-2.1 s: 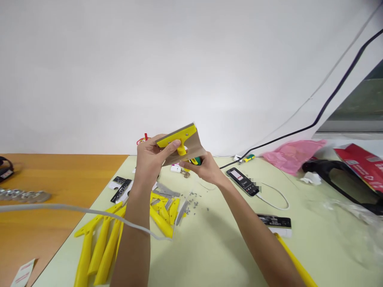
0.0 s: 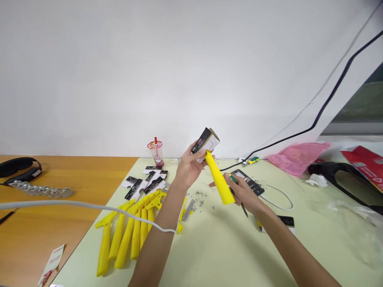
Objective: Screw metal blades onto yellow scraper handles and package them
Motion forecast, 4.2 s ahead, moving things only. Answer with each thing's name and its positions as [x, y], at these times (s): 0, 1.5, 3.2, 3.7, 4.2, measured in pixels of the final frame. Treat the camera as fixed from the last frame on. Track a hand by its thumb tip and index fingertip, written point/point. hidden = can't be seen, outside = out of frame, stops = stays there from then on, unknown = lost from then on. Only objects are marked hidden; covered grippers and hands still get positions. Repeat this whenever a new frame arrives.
yellow scraper with fitted blade: [217, 173] [272, 250] [288, 263] stops
black and white packaging card: [206, 142] [244, 219] [274, 227] stops
green and yellow screwdriver: [236, 190] [306, 285] hidden hidden hidden
yellow scraper handle: [105, 242] [105, 242] [106, 243] [80, 223] [147, 192]
left hand: [207, 150]/[202, 141] [231, 167]/[235, 171] [109, 227]/[104, 217] [88, 214]/[81, 204] [141, 182]/[144, 179]
right hand: [223, 175]/[217, 185] [273, 271]/[267, 254] unknown

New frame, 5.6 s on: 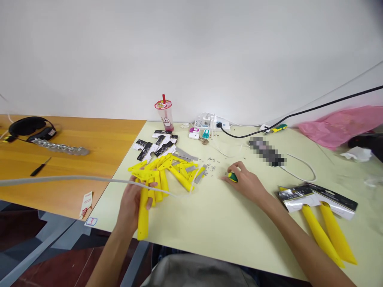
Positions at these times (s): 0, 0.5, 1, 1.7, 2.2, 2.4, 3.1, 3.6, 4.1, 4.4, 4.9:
green and yellow screwdriver: [232, 177] [193, 159] [198, 171] [198, 171] [197, 170] [200, 171] [193, 153] [265, 123] [284, 118] [274, 120] [266, 120]
yellow scraper handle: [144, 205] [166, 221] [168, 226] [167, 214] [164, 211] [164, 208] [168, 200] [187, 162] [209, 146] [201, 144] [206, 146]
yellow clamp plate: hidden hidden hidden hidden hidden hidden [185, 164] [263, 95] [260, 98] [246, 109] [239, 116]
metal scraper blade: hidden hidden hidden hidden hidden hidden hidden [244, 103] [242, 118] [236, 127] [234, 134]
left hand: [147, 181]/[143, 170] [174, 195]/[171, 179] [179, 198]/[179, 181] [178, 186]/[178, 174] [173, 183]/[173, 172] [172, 182]/[172, 169] [176, 175]/[175, 163] [205, 140]/[200, 132] [254, 120]/[239, 117] [237, 127]/[230, 126] [239, 138]/[237, 134]
right hand: [225, 175]/[229, 174] [194, 169]/[191, 159] [207, 180]/[193, 171] unknown

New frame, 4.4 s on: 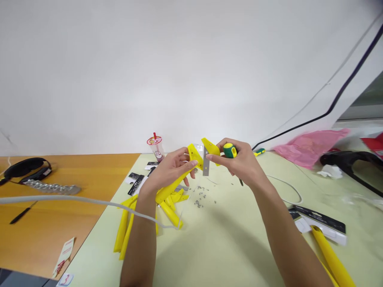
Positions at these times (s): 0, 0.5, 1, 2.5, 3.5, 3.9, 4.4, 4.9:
green and yellow screwdriver: [232, 155] [226, 155] [237, 155] [249, 148] [250, 150] [236, 153] [231, 152] [238, 156]
yellow scraper handle: [178, 178] [184, 179] [207, 165] [192, 181] [197, 177] [199, 177] [199, 182] [207, 183]
yellow clamp plate: [211, 147] [207, 152] [216, 153] [231, 139] [226, 137] [206, 147] [207, 152] [215, 157]
metal scraper blade: [206, 161] [206, 167] [218, 169] [209, 155] [206, 151] [208, 154] [202, 153] hidden
left hand: [203, 163]/[202, 161] [207, 171]/[209, 166] [224, 169]/[218, 168] [218, 157]/[213, 160] [214, 153]/[208, 153] [214, 154]/[210, 152] [217, 161]/[215, 158] [225, 161]/[223, 163]
right hand: [204, 156]/[218, 155] [203, 158]/[215, 159] [215, 160]/[225, 159] [227, 138]/[231, 140] [231, 135]/[239, 132] [216, 143]/[222, 151] [212, 156]/[218, 158] [219, 163]/[227, 163]

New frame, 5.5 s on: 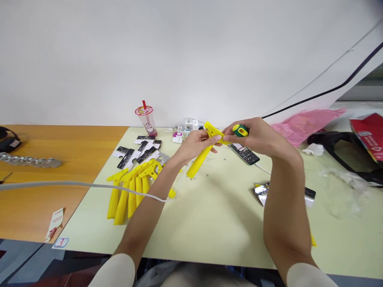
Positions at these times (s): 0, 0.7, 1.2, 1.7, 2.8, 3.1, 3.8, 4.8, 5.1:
yellow clamp plate: [215, 132] [216, 132] [219, 132] [218, 132] [220, 137] [220, 134] [222, 137] stops
right hand: [217, 137]/[227, 141] [221, 136]/[231, 138] [224, 135]/[227, 133] [220, 139]/[227, 140] [220, 139]/[232, 139] [217, 138]/[228, 136] [217, 135]/[225, 138] [221, 137]/[223, 135] [222, 137]/[219, 134]

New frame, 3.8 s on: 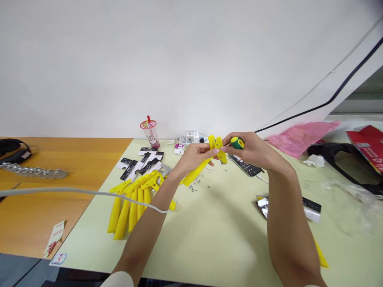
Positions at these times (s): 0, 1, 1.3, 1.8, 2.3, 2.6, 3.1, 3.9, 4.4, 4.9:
green and yellow screwdriver: [236, 143] [240, 144] [240, 144] [238, 144] [239, 145] [240, 142] [235, 142] [234, 138] [241, 134] [241, 137]
yellow clamp plate: [221, 150] [221, 150] [222, 150] [221, 151] [222, 151] [222, 148] [218, 148] [217, 153] [220, 153] [222, 159]
metal scraper blade: hidden hidden hidden hidden hidden [228, 140] [223, 142] [221, 150] [226, 144] [225, 146]
left hand: [223, 150]/[222, 151] [224, 150]/[223, 149] [224, 150]/[223, 149] [225, 150]/[223, 152] [226, 151]/[224, 151] [226, 149]/[224, 149] [222, 151]/[223, 151] [225, 156]/[224, 156] [226, 158]/[226, 156] [228, 167]/[224, 167]
right hand: [216, 148]/[224, 150] [220, 150]/[222, 148] [220, 150]/[218, 147] [218, 151]/[218, 147] [219, 151]/[222, 149] [219, 147]/[226, 148] [215, 146]/[221, 147] [211, 142]/[221, 145] [217, 137]/[226, 140] [216, 139]/[225, 142]

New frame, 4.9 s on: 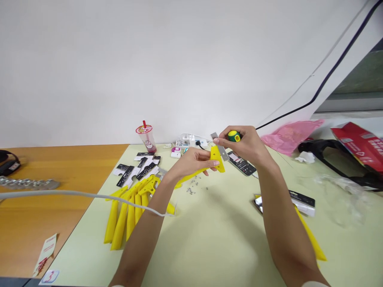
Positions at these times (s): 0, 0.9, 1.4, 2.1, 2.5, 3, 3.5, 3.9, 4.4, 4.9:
green and yellow screwdriver: [234, 136] [234, 137] [231, 137] [226, 138] [225, 138] [227, 138] [229, 140] [226, 139] [212, 180] [212, 181]
yellow scraper handle: [197, 171] [196, 173] [196, 170] [194, 165] [193, 166] [192, 165] [193, 166] [189, 163] [176, 190] [182, 199]
yellow clamp plate: [217, 159] [216, 162] [216, 158] [212, 147] [212, 148] [210, 144] [210, 145] [205, 142] [181, 168] [189, 178]
metal scraper blade: [220, 146] [219, 146] [218, 147] [215, 144] [213, 144] [211, 140] [211, 139] [205, 136] [182, 163] [190, 174]
left hand: [224, 166]/[220, 167] [221, 168]/[220, 170] [221, 163]/[220, 166] [216, 151]/[217, 149] [216, 151]/[217, 150] [214, 146]/[214, 148] [215, 149]/[215, 149] [210, 143]/[209, 144] [183, 169]/[182, 171] [191, 180]/[189, 184]
right hand: [211, 140]/[219, 143] [212, 139]/[220, 143] [209, 141]/[217, 144] [205, 138]/[213, 142] [204, 137]/[213, 142] [207, 137]/[212, 143] [208, 142]/[213, 146] [208, 139]/[212, 143] [209, 187]/[209, 184] [209, 189]/[209, 189]

